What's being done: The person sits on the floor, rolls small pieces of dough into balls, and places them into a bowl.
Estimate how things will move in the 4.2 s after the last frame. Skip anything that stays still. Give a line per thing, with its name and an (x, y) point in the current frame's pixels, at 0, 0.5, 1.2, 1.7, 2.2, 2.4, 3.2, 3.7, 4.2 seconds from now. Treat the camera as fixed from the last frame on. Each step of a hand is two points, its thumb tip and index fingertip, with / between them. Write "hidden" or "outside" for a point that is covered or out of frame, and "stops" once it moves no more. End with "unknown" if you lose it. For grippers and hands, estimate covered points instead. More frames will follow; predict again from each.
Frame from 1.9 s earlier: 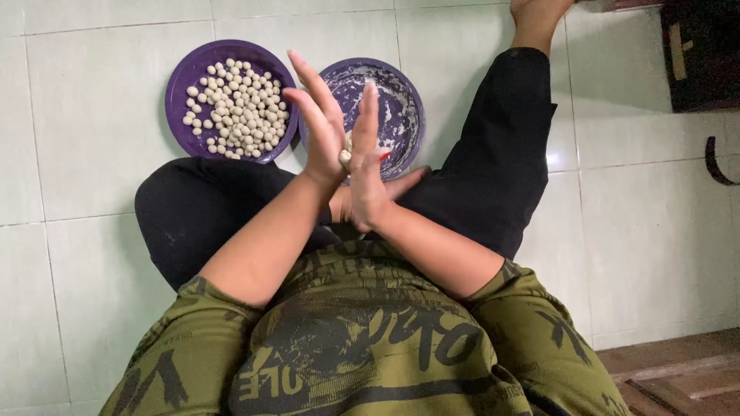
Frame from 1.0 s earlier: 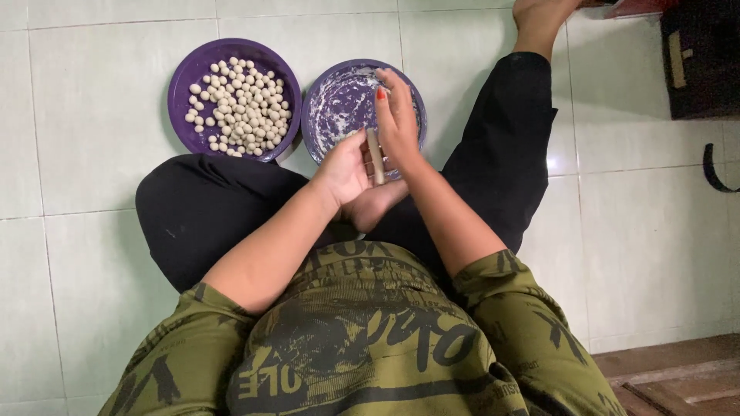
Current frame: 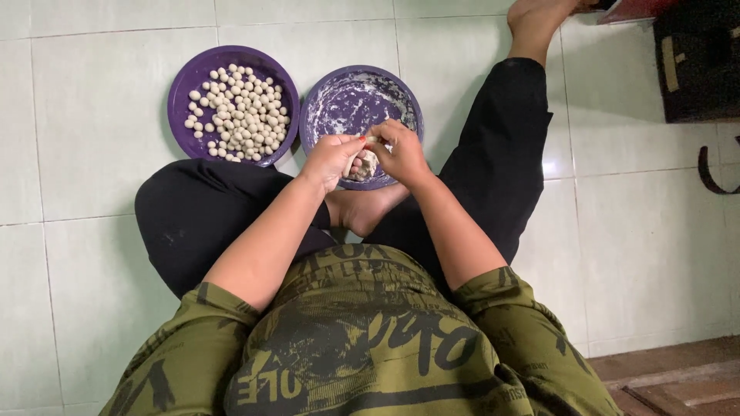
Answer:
left hand: (365, 139)/(366, 143) (373, 145)/(368, 138) (317, 100)/(364, 90) (310, 113)/(354, 87) (309, 115)/(344, 80) (326, 126)/(360, 88) (309, 121)/(341, 76) (324, 129)/(354, 85) (334, 134)/(342, 86)
right hand: (364, 146)/(368, 138) (394, 124)/(395, 122) (354, 151)/(344, 131) (376, 166)/(349, 111) (390, 165)/(363, 102) (404, 152)/(377, 81) (413, 132)/(394, 75) (408, 144)/(392, 81) (409, 153)/(394, 98)

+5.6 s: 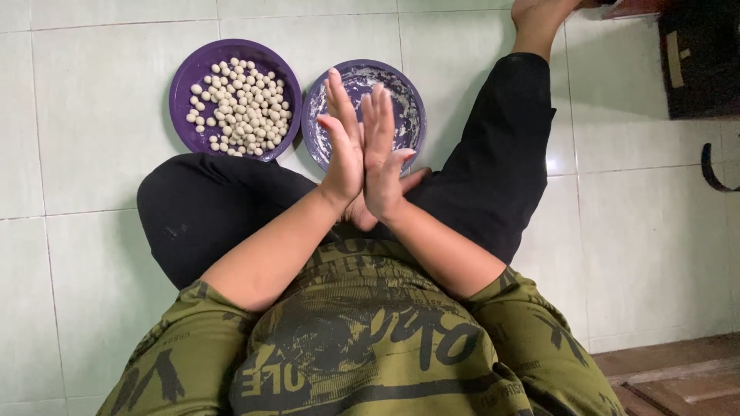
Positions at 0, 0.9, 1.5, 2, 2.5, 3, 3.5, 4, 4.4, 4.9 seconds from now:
rolled dough strip: hidden hidden hidden (361, 159) (356, 150) (345, 148) (347, 140) (353, 147) (341, 150) hidden
left hand: (328, 120)/(336, 73) (319, 126)/(318, 127) (299, 117)/(299, 118) (356, 165)/(352, 154) (361, 151)/(361, 146) (353, 150)/(352, 141) (350, 146)/(349, 144) (351, 141)/(349, 140) (356, 152)/(356, 146) (364, 155)/(365, 155)
right hand: (412, 151)/(393, 87) (361, 133)/(368, 110) (361, 165)/(363, 148) (369, 165)/(369, 155) (359, 155)/(361, 144) (355, 152)/(357, 137) (352, 144)/(355, 133) (354, 148)/(354, 142) (385, 125)/(387, 119) (381, 135)/(385, 129)

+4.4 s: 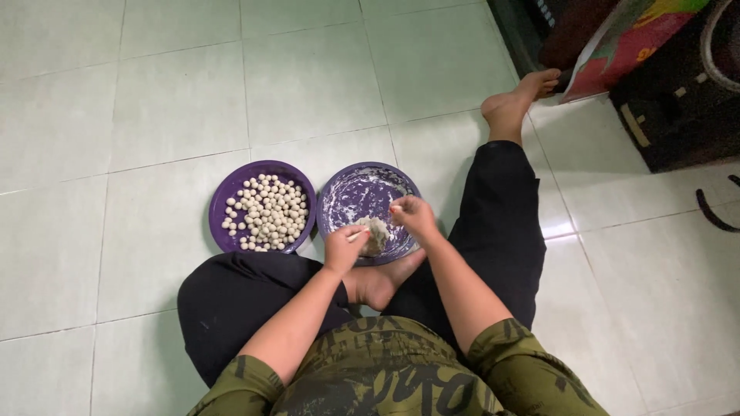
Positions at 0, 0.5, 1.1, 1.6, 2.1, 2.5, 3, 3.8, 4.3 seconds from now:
left hand: (368, 234)/(367, 230) (375, 236)/(376, 237) (371, 235)/(371, 230) (374, 236)/(371, 239) (344, 208)/(371, 201) (328, 207)/(372, 205) (344, 219)/(367, 214) (330, 227)/(358, 213) (318, 227)/(339, 206)
right hand: (390, 209)/(392, 204) (387, 218)/(390, 212) (385, 220)/(389, 215) (385, 219)/(385, 215) (367, 233)/(368, 229) (357, 241)/(358, 236) (362, 228)/(341, 217) (358, 244)/(332, 210) (372, 236)/(350, 208)

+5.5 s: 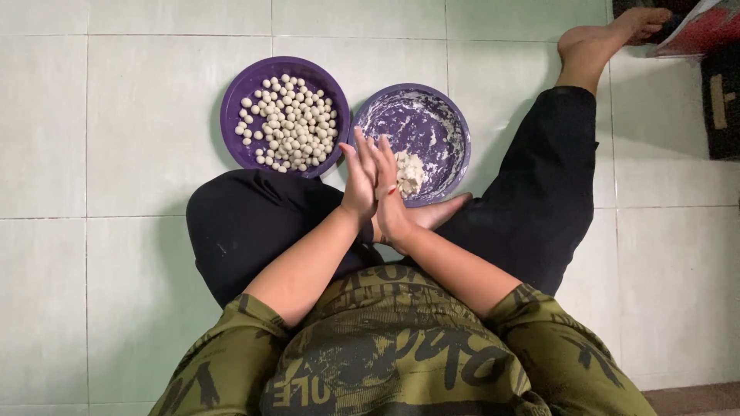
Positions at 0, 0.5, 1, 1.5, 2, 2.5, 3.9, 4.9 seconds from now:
left hand: (339, 144)/(359, 123) (349, 145)/(368, 125) (348, 152)/(369, 133) (356, 152)/(386, 145) (354, 148)/(387, 136) (337, 144)/(383, 139) (336, 162)/(336, 150) (397, 166)/(395, 161)
right hand: (400, 173)/(377, 136) (406, 165)/(384, 126) (412, 160)/(391, 118) (408, 169)/(384, 124) (389, 192)/(361, 141) (362, 189)/(344, 148) (403, 172)/(402, 156) (399, 172)/(398, 162)

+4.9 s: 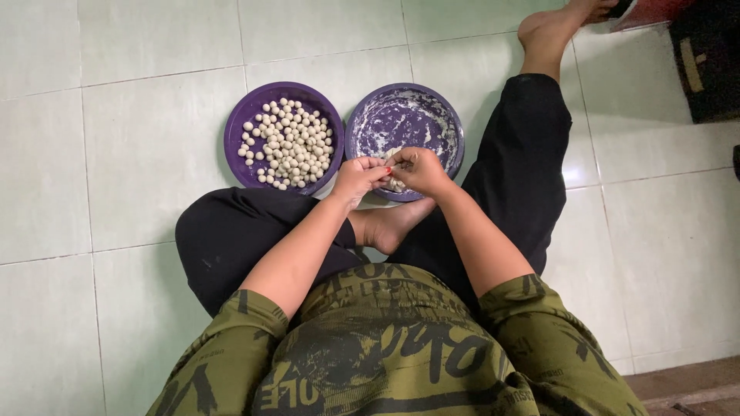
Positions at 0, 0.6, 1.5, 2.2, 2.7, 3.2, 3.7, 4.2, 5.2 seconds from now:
left hand: (387, 169)/(385, 165) (395, 167)/(396, 164) (391, 178)/(390, 164) (364, 152)/(378, 148) (373, 138)/(375, 123) (363, 162)/(374, 131) (349, 144)/(381, 121) (365, 152)/(381, 120) (366, 159)/(382, 115)
right hand: (390, 175)/(388, 165) (422, 152)/(423, 146) (415, 151)/(416, 145) (377, 153)/(353, 127) (399, 178)/(365, 129) (418, 170)/(383, 114) (422, 160)/(388, 107) (437, 155)/(393, 105) (452, 174)/(420, 97)

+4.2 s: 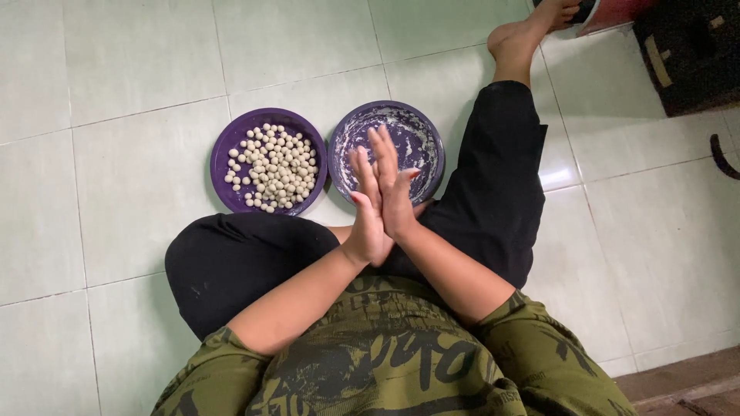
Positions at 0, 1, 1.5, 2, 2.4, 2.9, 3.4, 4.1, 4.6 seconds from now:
left hand: (344, 178)/(359, 145) (345, 185)/(359, 140) (341, 172)/(347, 129) (333, 170)/(344, 126) (330, 164)/(342, 122) (347, 170)/(356, 176) (287, 162)/(279, 156) (359, 201)/(359, 196) (355, 200)/(351, 192)
right hand: (413, 175)/(369, 130) (428, 193)/(392, 121) (411, 193)/(386, 136) (415, 190)/(392, 132) (416, 189)/(397, 131) (373, 187)/(361, 136) (370, 197)/(369, 182) (362, 210)/(359, 199) (359, 207)/(357, 197)

